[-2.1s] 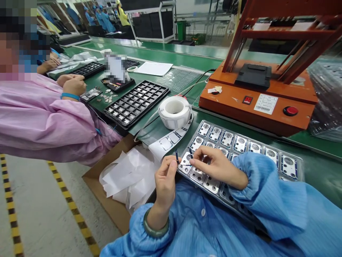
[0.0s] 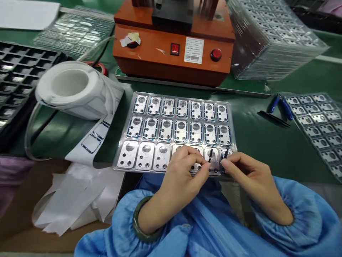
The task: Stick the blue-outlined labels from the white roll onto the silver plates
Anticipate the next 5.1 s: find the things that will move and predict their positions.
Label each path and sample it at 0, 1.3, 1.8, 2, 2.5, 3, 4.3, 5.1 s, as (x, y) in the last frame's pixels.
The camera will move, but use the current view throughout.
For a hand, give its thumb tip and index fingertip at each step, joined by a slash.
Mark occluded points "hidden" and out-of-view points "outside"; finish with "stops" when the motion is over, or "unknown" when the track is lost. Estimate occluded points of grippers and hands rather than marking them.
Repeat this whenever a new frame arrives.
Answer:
right hand: (223, 162)/(226, 171) (219, 165)/(222, 174) (218, 165)/(221, 173) (218, 165)/(220, 173) (224, 168)/(221, 170) (224, 166)/(223, 171) (222, 168)/(225, 174) (219, 168)/(223, 169)

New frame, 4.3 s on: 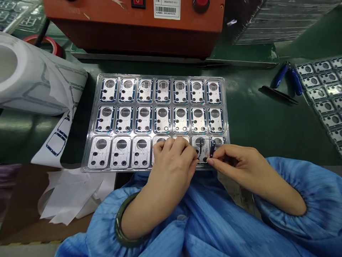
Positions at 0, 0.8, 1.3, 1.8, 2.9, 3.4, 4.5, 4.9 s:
silver plate: (201, 150) (200, 150) (181, 141) (107, 163) (103, 180) (107, 185) (105, 192) (97, 200)
blue-outlined label: (204, 148) (204, 148) (183, 140) (112, 160) (109, 174) (112, 179) (111, 185) (103, 195)
left hand: (194, 157)/(193, 160) (194, 157)/(193, 160) (167, 168)/(171, 160) (96, 181)/(117, 159) (89, 192)/(116, 180) (92, 191)/(113, 175) (88, 186)/(109, 176) (64, 211)/(104, 185)
right hand: (210, 161)/(215, 167) (207, 161)/(212, 161) (194, 161)/(195, 163) (124, 181)/(128, 184) (125, 192)/(124, 197) (126, 195)/(131, 200) (127, 198)/(130, 202) (126, 200)/(128, 204)

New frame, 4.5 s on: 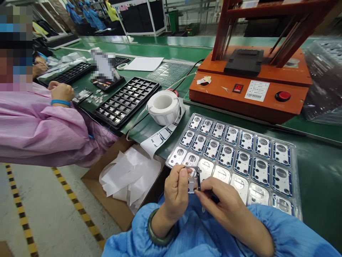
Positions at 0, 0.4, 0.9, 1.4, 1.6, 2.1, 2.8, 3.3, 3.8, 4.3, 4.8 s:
silver plate: (191, 180) (188, 182) (188, 183) (186, 183) (187, 183) (186, 179) (183, 176) (183, 179) (190, 185) (193, 188) (187, 183)
blue-outlined label: (192, 178) (188, 181) (188, 183) (186, 183) (186, 183) (186, 179) (183, 176) (183, 178) (190, 184) (193, 188) (187, 183)
left hand: (182, 171)/(190, 172) (174, 177)/(189, 176) (176, 175)/(189, 176) (173, 176)/(186, 174) (177, 175)/(187, 173) (175, 172)/(184, 172) (171, 168)/(181, 172) (171, 170)/(180, 172) (181, 175)/(188, 186) (184, 175)/(191, 187) (174, 173)/(185, 179)
right hand: (199, 193)/(202, 198) (198, 194)/(200, 198) (196, 198)/(198, 198) (193, 199)/(194, 197) (195, 200)/(194, 198) (196, 221)/(194, 187) (202, 187)/(197, 174) (188, 179)/(189, 183) (190, 174)/(191, 181) (192, 173)/(194, 182) (188, 178)/(193, 184)

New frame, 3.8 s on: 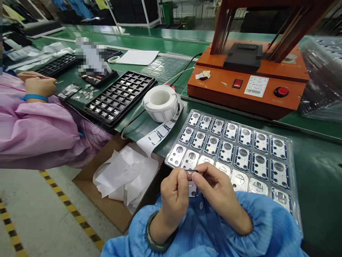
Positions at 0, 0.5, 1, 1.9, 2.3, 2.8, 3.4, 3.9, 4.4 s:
silver plate: (191, 183) (194, 186) (188, 182) (186, 190) (194, 185) (220, 186) (262, 191) (260, 195) hidden
blue-outlined label: (191, 183) (194, 186) (188, 181) (186, 190) (194, 185) (223, 186) (266, 192) hidden hidden
left hand: (182, 174)/(188, 185) (184, 174)/(192, 185) (174, 172)/(185, 178) (178, 182)/(175, 188) (186, 183)/(186, 182) (210, 175)/(208, 176) (255, 177)/(256, 180) (196, 161)/(201, 153) (153, 154)/(138, 144)
right hand: (191, 173)/(193, 180) (193, 171)/(196, 180) (190, 177)/(194, 183) (186, 183)/(187, 188) (196, 181)/(196, 185) (245, 200)/(239, 193) (285, 219)/(284, 205) (258, 211)/(252, 198) unknown

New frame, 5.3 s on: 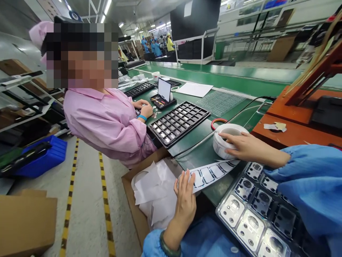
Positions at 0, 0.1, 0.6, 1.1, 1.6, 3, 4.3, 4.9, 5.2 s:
white label roll: (230, 141) (228, 138) (229, 138) (231, 138) (231, 138) (225, 140) (222, 140) (220, 139) (219, 140)
left hand: (187, 191)/(194, 175) (184, 192)/(193, 175) (186, 197)/(190, 178) (211, 168)/(209, 156) (219, 170)/(226, 151) (221, 158)/(220, 156) (226, 153)/(226, 156) stops
right hand: (222, 147)/(218, 133) (221, 144)/(218, 133) (218, 164)/(212, 156) (233, 150)/(230, 142) (219, 140)/(215, 130) (231, 152)/(227, 146) (237, 152)/(231, 152) (231, 152)/(231, 154) (230, 152)/(230, 155)

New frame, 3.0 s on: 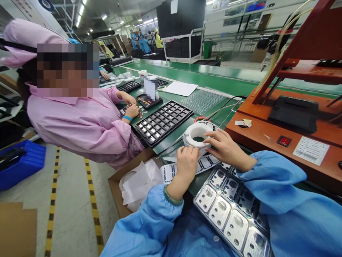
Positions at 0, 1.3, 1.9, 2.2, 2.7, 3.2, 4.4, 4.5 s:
left hand: (199, 154)/(198, 153) (203, 150)/(203, 152) (205, 150)/(206, 151) (204, 150)/(205, 152) (200, 148)/(203, 149) (184, 141)/(184, 142) (167, 172)/(164, 169) (166, 172)/(165, 169)
right hand: (206, 148)/(203, 143) (211, 148)/(207, 148) (208, 148)/(208, 150) (207, 148)/(208, 151) (205, 148)/(206, 151) (206, 144)/(203, 146) (179, 177)/(177, 174) (177, 177)/(174, 173)

